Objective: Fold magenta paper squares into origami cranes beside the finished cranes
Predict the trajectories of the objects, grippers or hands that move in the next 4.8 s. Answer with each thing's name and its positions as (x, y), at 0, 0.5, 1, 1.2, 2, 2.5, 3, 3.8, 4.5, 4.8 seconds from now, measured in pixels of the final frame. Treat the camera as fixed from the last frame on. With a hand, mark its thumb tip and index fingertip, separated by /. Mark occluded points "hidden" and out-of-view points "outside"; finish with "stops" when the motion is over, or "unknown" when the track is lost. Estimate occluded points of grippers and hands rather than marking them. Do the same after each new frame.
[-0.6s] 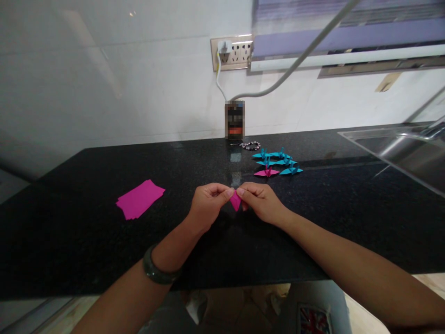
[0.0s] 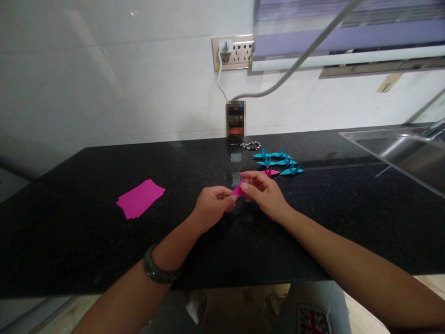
folded magenta origami paper: (238, 190) (228, 200) (230, 191) (233, 191) (231, 182) (235, 190) (234, 190) (238, 194) stops
left hand: (240, 196)/(237, 199) (227, 182)/(228, 190) (228, 185)/(232, 189) (237, 191)/(237, 188) (231, 186)/(234, 187) (233, 186)/(237, 191) (233, 187)/(237, 191) (237, 192)/(239, 193) (240, 198)/(239, 195) (239, 198)/(238, 194)
right hand: (243, 187)/(241, 177) (231, 209)/(231, 208) (235, 196)/(235, 199) (237, 193)/(238, 193) (239, 190)/(240, 184) (243, 188)/(239, 188) (243, 186)/(240, 190) (246, 189)/(242, 184) (246, 188)/(248, 184) (247, 187)/(248, 186)

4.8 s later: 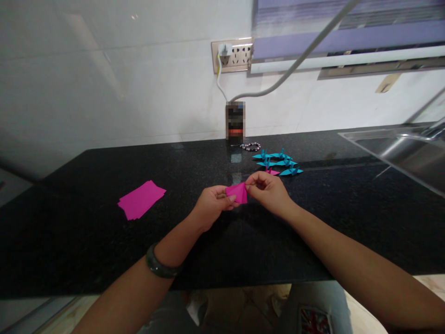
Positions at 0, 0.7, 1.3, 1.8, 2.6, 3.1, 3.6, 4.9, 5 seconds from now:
folded magenta origami paper: (238, 193) (235, 189) (233, 189) (236, 184) (236, 184) (238, 192) (242, 199) (241, 193) (241, 193)
left hand: (239, 198)/(238, 194) (237, 195)/(235, 192) (240, 195)/(236, 187) (240, 195)/(239, 191) (237, 192)/(238, 193) (239, 194)/(241, 190) (235, 196)/(243, 191) (234, 187)/(237, 194) (235, 188)/(239, 193)
right hand: (247, 188)/(248, 187) (247, 189)/(243, 190) (242, 197)/(235, 197) (242, 189)/(237, 192) (241, 193)/(237, 201) (240, 196)/(238, 194) (238, 194)/(239, 190) stops

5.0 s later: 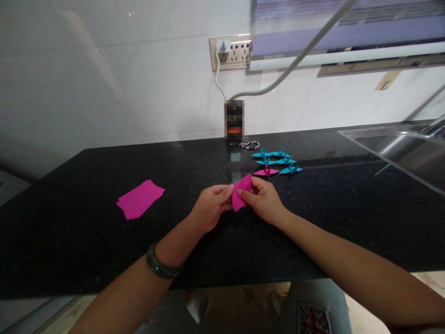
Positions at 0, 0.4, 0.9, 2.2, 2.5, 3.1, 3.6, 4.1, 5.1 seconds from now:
folded magenta origami paper: (241, 192) (241, 194) (240, 188) (226, 194) (233, 192) (236, 194) (240, 196) (231, 195) (230, 200)
left hand: (234, 186)/(238, 192) (238, 190)/(241, 190) (241, 196)/(242, 181) (230, 191)/(232, 188) (236, 193)/(234, 186) (235, 189)/(236, 188) (238, 194)/(241, 190) (232, 188)/(233, 189) (236, 191)/(233, 190)
right hand: (237, 192)/(239, 189) (243, 191)/(242, 174) (244, 183)/(246, 185) (238, 194)/(237, 197) (240, 190)/(239, 189) (244, 189)/(238, 185) (245, 190)/(240, 190) (240, 195)/(235, 190) (237, 192)/(236, 192)

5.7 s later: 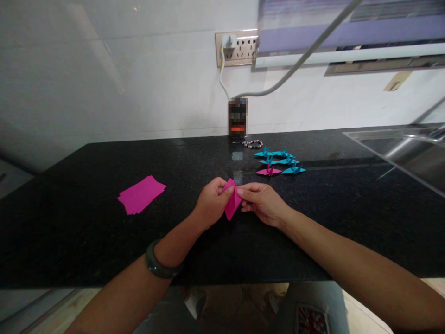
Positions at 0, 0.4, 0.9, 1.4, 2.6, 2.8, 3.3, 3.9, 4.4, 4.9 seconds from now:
folded magenta origami paper: (232, 199) (232, 201) (232, 201) (234, 188) (234, 182) (235, 181) (240, 194) stops
left hand: (235, 187)/(231, 193) (234, 186)/(231, 194) (233, 184)/(232, 195) (245, 194)/(240, 187) (237, 186)/(232, 173) (234, 182)/(235, 174) (237, 186)/(242, 195) (237, 186)/(242, 197) (239, 186)/(240, 199) (236, 184)/(240, 195)
right hand: (238, 193)/(235, 192) (237, 195)/(238, 196) (236, 196)/(239, 197) (240, 188)/(242, 192) (244, 184)/(246, 188) (243, 186)/(246, 192) (242, 188)/(241, 185) (242, 186)/(244, 191) (242, 187)/(240, 188) (241, 189)/(240, 190)

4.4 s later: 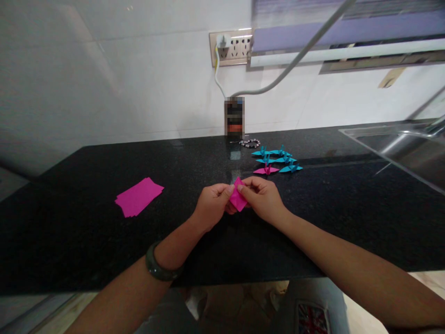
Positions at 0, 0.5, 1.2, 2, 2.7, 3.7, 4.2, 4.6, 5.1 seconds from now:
folded magenta origami paper: (238, 196) (238, 196) (237, 196) (236, 199) (237, 200) (238, 202) (240, 204) (240, 205) (235, 184)
left hand: (236, 187)/(238, 199) (233, 184)/(237, 195) (236, 188)/(237, 196) (236, 189)/(236, 199) (236, 190)/(237, 199) (238, 194)/(238, 199) (239, 197)/(240, 204) (239, 195)/(238, 206) (233, 184)/(228, 176)
right hand: (239, 187)/(237, 188) (238, 190)/(237, 190) (237, 188)/(238, 193) (240, 187)/(238, 189) (241, 186)/(237, 186) (236, 188)/(237, 189) (237, 189)/(240, 196) (239, 183)/(238, 191) (242, 182)/(247, 185)

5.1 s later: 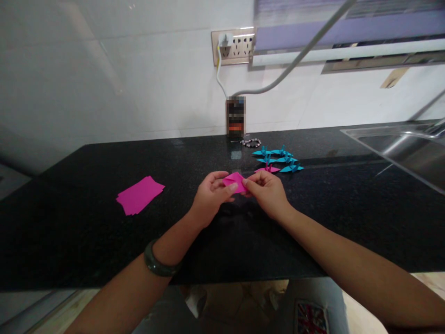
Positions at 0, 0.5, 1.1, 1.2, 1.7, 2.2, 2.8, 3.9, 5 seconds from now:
folded magenta origami paper: (236, 183) (233, 194) (230, 197) (231, 198) (232, 200) (235, 193) (234, 194) (233, 184) (231, 187)
left hand: (234, 183)/(229, 175) (231, 188)/(234, 183) (228, 182)/(229, 186) (228, 182)/(230, 188) (232, 185)/(232, 191) (233, 184)/(233, 177) (241, 197)/(237, 183) (232, 185)/(231, 180) (236, 189)/(236, 186)
right hand: (243, 181)/(248, 184) (240, 188)/(239, 192) (235, 193)/(237, 195) (235, 193)/(236, 193) (235, 192)/(237, 195) (239, 186)/(241, 189) (238, 189)/(243, 192) (237, 190)/(241, 192) (237, 196)/(238, 195)

